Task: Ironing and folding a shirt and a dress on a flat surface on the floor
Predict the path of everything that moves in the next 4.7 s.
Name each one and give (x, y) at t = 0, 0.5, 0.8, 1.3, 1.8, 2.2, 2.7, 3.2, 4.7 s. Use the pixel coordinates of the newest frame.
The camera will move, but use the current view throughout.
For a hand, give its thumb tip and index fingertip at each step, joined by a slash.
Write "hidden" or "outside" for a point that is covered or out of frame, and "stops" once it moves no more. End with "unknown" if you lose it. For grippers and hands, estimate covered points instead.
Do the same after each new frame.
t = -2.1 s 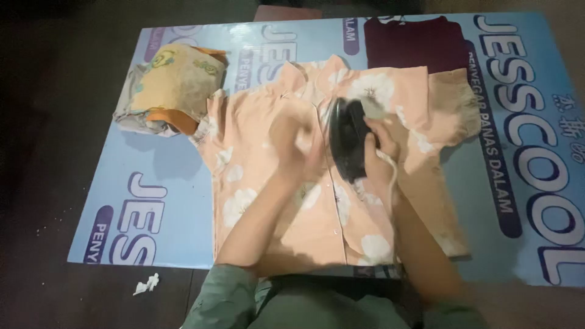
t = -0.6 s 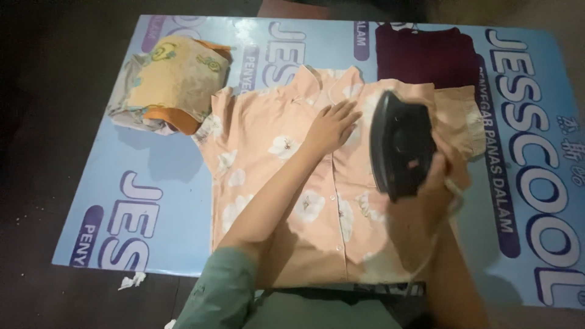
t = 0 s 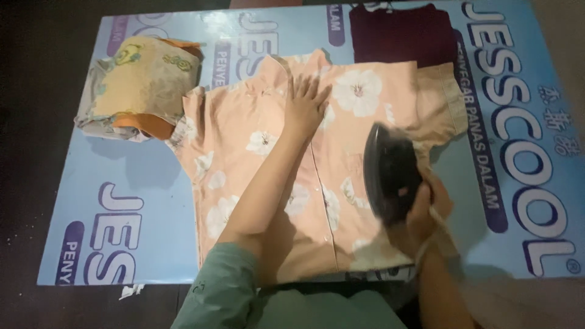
black clothes iron: (393, 175) (380, 196) (361, 172) (354, 187) (362, 218) (359, 208) (390, 164) (408, 191) (385, 175)
left hand: (328, 101)/(330, 85) (323, 115)/(321, 96) (322, 119)/(322, 99) (317, 108)/(316, 95) (311, 109)/(315, 100) (310, 108)/(314, 99) (319, 116)/(314, 98) stops
right hand: (428, 183)/(419, 169) (417, 211)/(404, 196) (392, 178)/(385, 175) (381, 199)/(373, 180) (394, 233)/(384, 215) (390, 222)/(383, 202) (426, 169)/(421, 153) (445, 205)/(437, 188) (419, 183)/(415, 169)

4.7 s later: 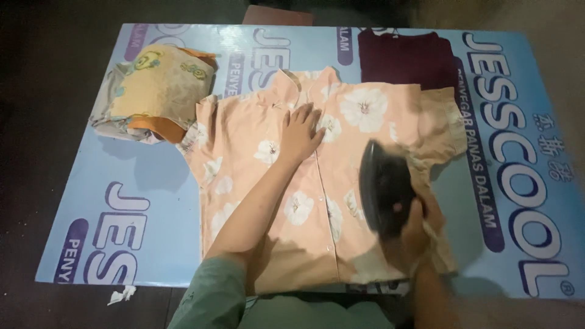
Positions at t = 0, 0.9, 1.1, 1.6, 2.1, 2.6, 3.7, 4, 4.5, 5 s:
black clothes iron: (387, 190) (383, 177) (376, 206) (362, 166) (364, 192) (368, 228) (399, 191) (385, 225) (372, 188) (339, 152)
left hand: (324, 131)/(320, 113) (324, 130)/(320, 113) (324, 131)/(320, 113) (324, 132)/(319, 114) (320, 126)/(320, 112) (318, 124)/(319, 113) (322, 128)/(321, 110) (323, 129)/(322, 110) (279, 111)/(268, 96) (274, 114)/(262, 96)
right hand: (419, 198)/(415, 186) (413, 181)/(407, 167) (407, 205)/(406, 196) (387, 167)/(380, 154) (388, 212)/(382, 188) (400, 248)/(391, 228) (425, 205)/(425, 189) (417, 244)/(409, 225) (403, 196)/(395, 190) (360, 150)/(355, 132)

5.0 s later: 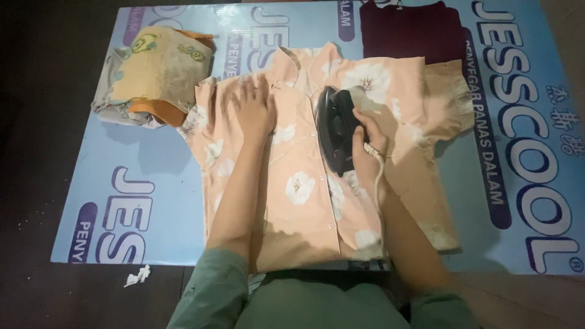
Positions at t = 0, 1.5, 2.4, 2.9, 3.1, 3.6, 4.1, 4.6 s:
black clothes iron: (337, 130) (366, 119) (301, 159) (288, 177) (282, 154) (272, 163) (260, 156) (253, 123)
left hand: (273, 96)/(261, 77) (269, 100)/(257, 83) (280, 217)/(263, 166) (296, 192)/(292, 191) (287, 165)/(286, 147) (272, 180)/(274, 159) (262, 172)/(264, 151) (257, 132)/(256, 115)
right hand: (359, 127)/(354, 109) (391, 117)/(386, 100) (337, 158)/(324, 125) (337, 114)/(343, 94) stops

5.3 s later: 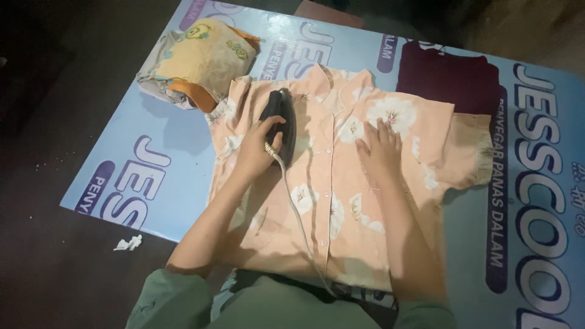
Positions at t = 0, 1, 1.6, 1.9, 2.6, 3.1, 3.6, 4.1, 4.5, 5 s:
black clothes iron: (277, 127) (293, 170) (297, 169) (291, 199) (283, 205) (283, 207) (299, 162) (285, 167) (280, 183) (295, 131)
left hand: (280, 134)/(284, 119) (289, 187)/(296, 173) (290, 185)/(298, 173) (271, 226)/(288, 217) (276, 233)/(285, 224) (276, 235)/(282, 228) (294, 181)/(300, 169) (281, 184)/(285, 172) (275, 205)/(281, 193) (294, 140)/(297, 129)
right hand: (357, 141)/(366, 124) (358, 142)/(367, 126) (367, 140)/(374, 126) (385, 137)/(394, 120) (397, 149)/(402, 149) (398, 155)/(402, 149) stops

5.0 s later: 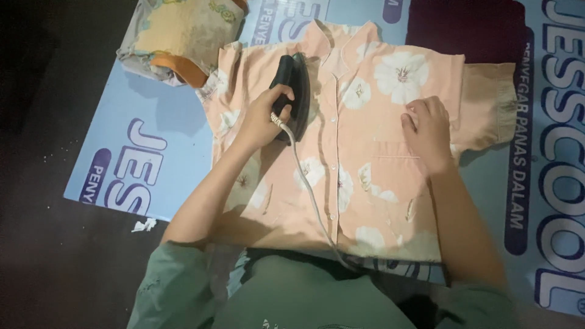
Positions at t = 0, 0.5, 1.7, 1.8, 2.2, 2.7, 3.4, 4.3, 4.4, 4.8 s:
black clothes iron: (291, 97) (293, 139) (280, 137) (276, 147) (279, 99) (258, 120) (269, 119) (299, 109) (299, 111) (298, 178)
left hand: (290, 107)/(292, 95) (284, 153)/(289, 145) (279, 152)/(283, 141) (273, 165)/(278, 152) (281, 108)/(284, 96) (263, 131)/(265, 121) (270, 130)/(274, 119) (299, 120)/(302, 108) (299, 124)/(302, 111) (293, 208)/(303, 196)

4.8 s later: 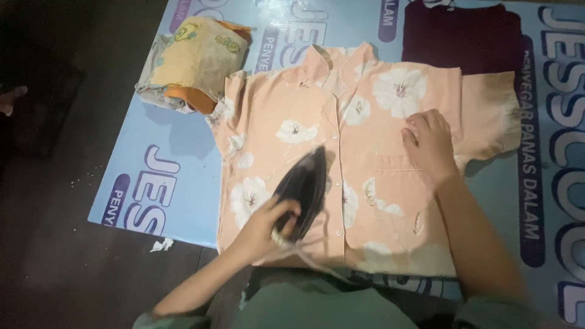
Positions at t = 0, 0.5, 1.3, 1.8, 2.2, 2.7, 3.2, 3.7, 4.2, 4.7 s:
black clothes iron: (301, 195) (290, 177) (284, 139) (294, 112) (289, 142) (299, 147) (299, 127) (302, 158) (291, 183) (291, 146)
left hand: (297, 224)/(306, 212) (293, 197)/(297, 183) (285, 150)/(286, 141) (297, 118)/(299, 110) (286, 152)/(289, 144) (298, 159)/(301, 150) (302, 134)/(304, 127) (302, 168)/(304, 162) (290, 208)/(295, 197) (291, 157)/(294, 148)

